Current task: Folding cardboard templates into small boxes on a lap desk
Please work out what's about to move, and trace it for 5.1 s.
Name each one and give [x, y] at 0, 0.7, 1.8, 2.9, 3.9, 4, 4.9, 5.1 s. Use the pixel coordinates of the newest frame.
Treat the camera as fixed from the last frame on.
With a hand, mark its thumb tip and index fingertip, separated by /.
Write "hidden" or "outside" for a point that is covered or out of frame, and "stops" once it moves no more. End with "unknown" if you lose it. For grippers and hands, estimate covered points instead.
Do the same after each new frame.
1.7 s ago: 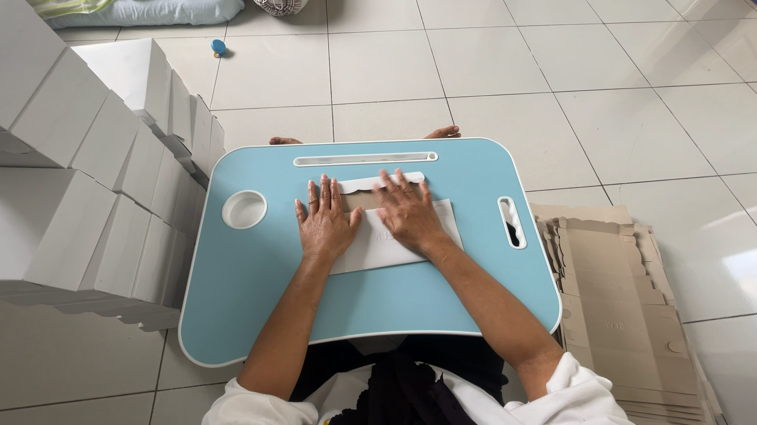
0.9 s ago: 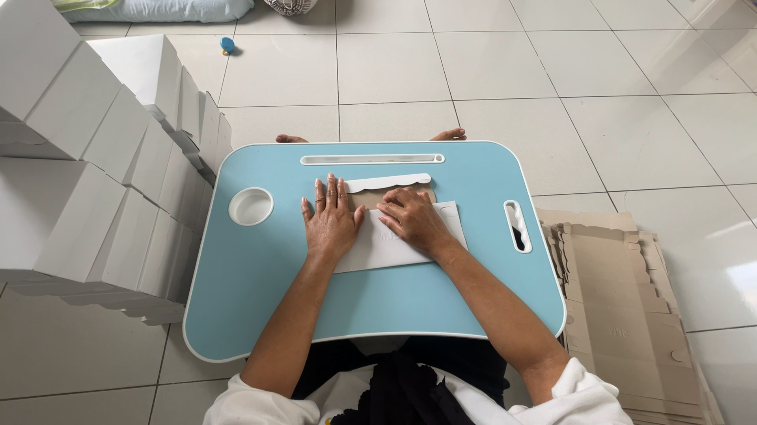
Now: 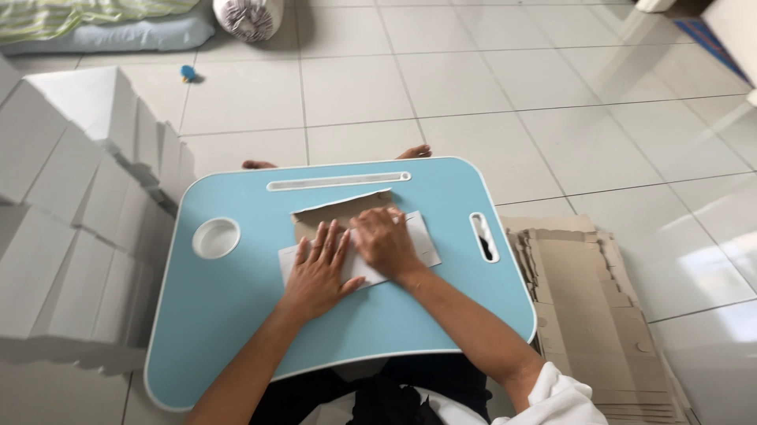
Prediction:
white and brown cardboard box: [357, 244] [355, 251] [361, 260] [357, 261] [360, 257] [359, 256] [348, 258] [350, 257]
left hand: [363, 281]/[346, 235] [326, 300]/[314, 236] [363, 339]/[354, 301] [294, 346]/[296, 344] [392, 372]/[395, 325] [391, 370]/[394, 326] [352, 347]/[355, 310] [267, 315]/[252, 283]
right hand: [357, 233]/[352, 221] [382, 252]/[384, 222] [370, 343]/[365, 308] [448, 310]/[439, 311] [432, 293]/[423, 285] [457, 266]/[451, 251] [371, 272]/[379, 232] [371, 272]/[379, 232]

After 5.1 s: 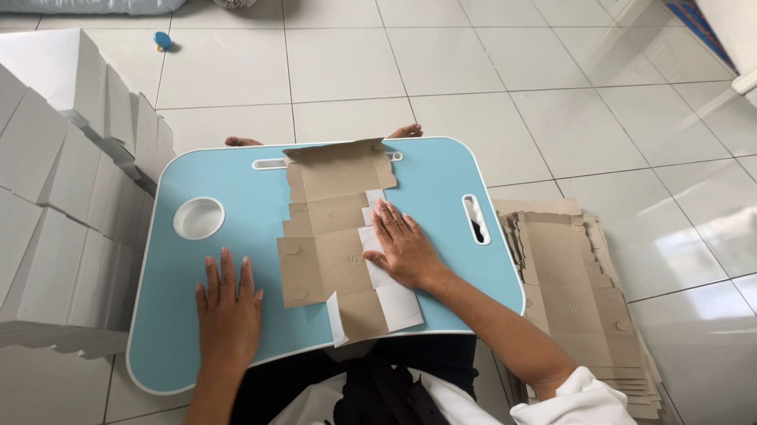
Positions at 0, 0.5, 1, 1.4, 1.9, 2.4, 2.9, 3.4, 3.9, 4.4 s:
white and brown cardboard box: [345, 236] [351, 237] [353, 239] [349, 253] [351, 252] [350, 254] [352, 255] [353, 259] [352, 252] [352, 249]
left hand: [260, 295]/[244, 262] [322, 250]/[313, 218] [361, 236]/[364, 208] [360, 251]/[371, 224] [362, 256]/[374, 229] [335, 225]/[344, 214] [293, 173]/[291, 155] [307, 174]/[295, 146] [362, 334]/[343, 290] [332, 354]/[327, 335]
right hand: [366, 252]/[375, 211] [362, 255]/[372, 214] [360, 248]/[365, 220] [393, 167]/[388, 156] [381, 160]/[379, 151] [328, 195]/[350, 161] [327, 195]/[349, 159] [366, 168]/[367, 152] [370, 338]/[381, 283] [386, 360]/[402, 297]

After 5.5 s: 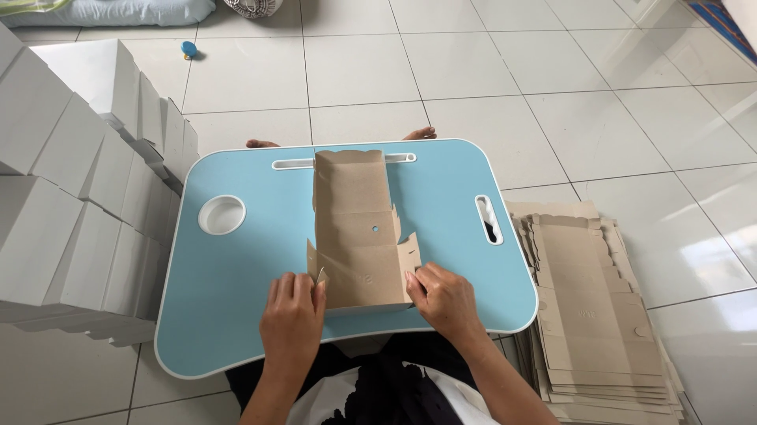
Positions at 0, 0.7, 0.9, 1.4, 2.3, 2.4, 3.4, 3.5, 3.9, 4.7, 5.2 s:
white and brown cardboard box: [358, 234] [345, 234] [344, 236] [342, 236] [367, 228] [367, 226] [366, 222] [365, 221] [362, 218] [355, 212] [351, 203]
left hand: [316, 285]/[309, 291] [377, 307]/[375, 289] [379, 310]/[378, 288] [379, 322]/[389, 286] [346, 301]/[336, 279] [345, 302]/[334, 280] [344, 277]/[333, 254] [334, 277]/[330, 247] [342, 233]/[344, 205] [378, 195]/[386, 178] [381, 211]/[387, 191]
right hand: [412, 274]/[423, 291] [397, 294]/[388, 287] [393, 297]/[391, 271] [391, 292]/[380, 285] [358, 320]/[362, 299] [364, 312]/[363, 293] [353, 309]/[346, 291] [347, 301]/[336, 294] [403, 202]/[414, 224] [405, 192]/[404, 203] [402, 194]/[400, 208]

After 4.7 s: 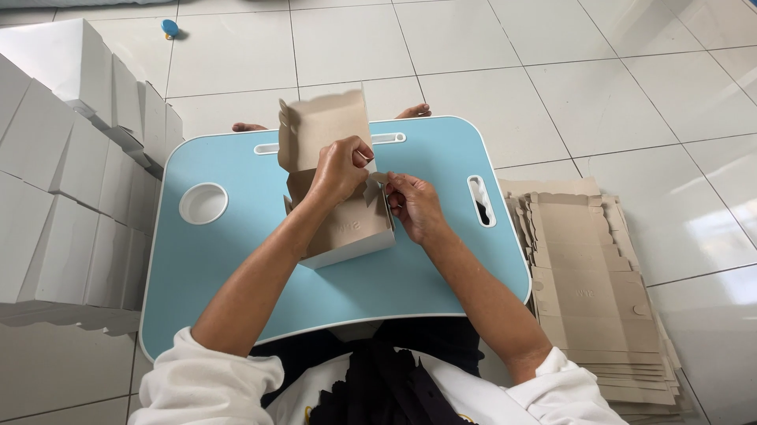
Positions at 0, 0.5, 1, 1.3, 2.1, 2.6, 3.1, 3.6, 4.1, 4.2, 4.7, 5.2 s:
white and brown cardboard box: [337, 195] [332, 186] [336, 183] [337, 185] [356, 179] [351, 179] [347, 178] [338, 180] [345, 197] [347, 197] [350, 196] [330, 193]
left hand: [361, 176]/[370, 158] [364, 193]/[370, 172] [360, 200]/[369, 182] [293, 198]/[285, 189] [311, 207]/[300, 196] [313, 209]/[302, 198] [303, 195]/[302, 198] [280, 153]/[291, 161] [302, 166]/[300, 176] [302, 166]/[300, 176] [340, 189]/[338, 178] [348, 165]/[351, 158]
right hand: [388, 173]/[388, 184] [385, 175]/[384, 190] [380, 180]/[385, 185] [382, 180]/[384, 176] [325, 204]/[323, 206] [320, 206]/[321, 211] [317, 217]/[302, 200] [414, 134]/[405, 127] [383, 152]/[381, 160] [378, 156]/[381, 162] [366, 169]/[383, 143] [363, 181]/[379, 158]

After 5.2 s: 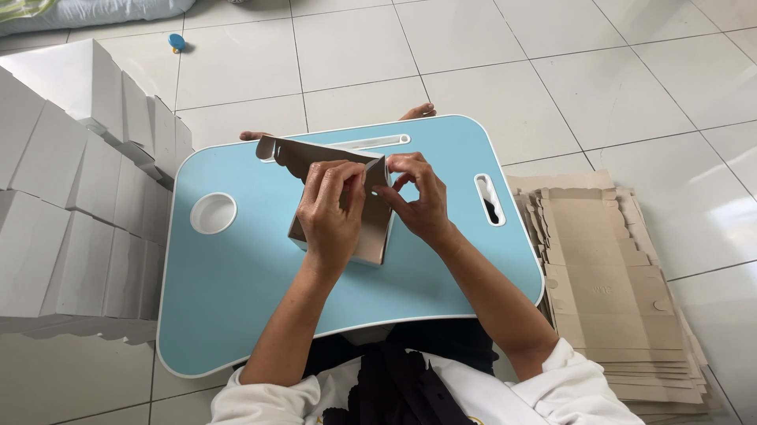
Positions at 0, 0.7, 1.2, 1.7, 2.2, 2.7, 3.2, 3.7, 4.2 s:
white and brown cardboard box: [343, 198] [325, 199] [322, 202] [325, 199] [372, 198] [411, 200] stops
left hand: [359, 170]/[363, 163] [362, 176]/[364, 167] [363, 181]/[364, 170] [368, 191]/[381, 180] [321, 172]/[297, 167] [376, 202]/[373, 209] [372, 205]/[369, 203] [360, 199]/[360, 196] [364, 204]/[363, 204]
right hand: [374, 185]/[390, 161] [383, 181]/[372, 171] [380, 181]/[376, 175] [377, 184]/[390, 153] [419, 151]/[420, 155] [387, 203]/[383, 206] [387, 191]/[387, 195] [376, 201]/[372, 203] [381, 206]/[382, 200]

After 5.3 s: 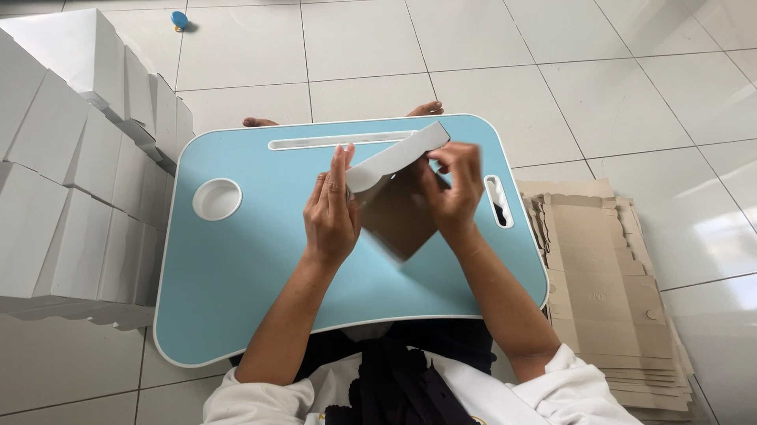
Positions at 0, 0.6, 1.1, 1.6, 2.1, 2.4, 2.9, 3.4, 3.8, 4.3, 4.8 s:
white and brown cardboard box: [397, 191] [381, 192] [377, 195] [376, 196] [375, 196] [372, 194] [368, 190] [368, 186] [366, 184] outside outside
left hand: [345, 188]/[341, 148] [318, 161]/[298, 128] [317, 186]/[331, 152] [312, 183]/[331, 158] [333, 161]/[322, 132] [325, 158]/[317, 140] [326, 161]/[325, 155] [337, 170]/[307, 139] [338, 170]/[313, 144] outside outside
right hand: [422, 156]/[427, 152] [423, 161]/[420, 174] [414, 162]/[399, 145] [422, 164]/[402, 148] [399, 173]/[398, 131] [378, 192]/[378, 150] [373, 187]/[377, 160] [377, 179]/[381, 142] [406, 149]/[396, 135] [387, 169]/[383, 147] [385, 173]/[377, 161]

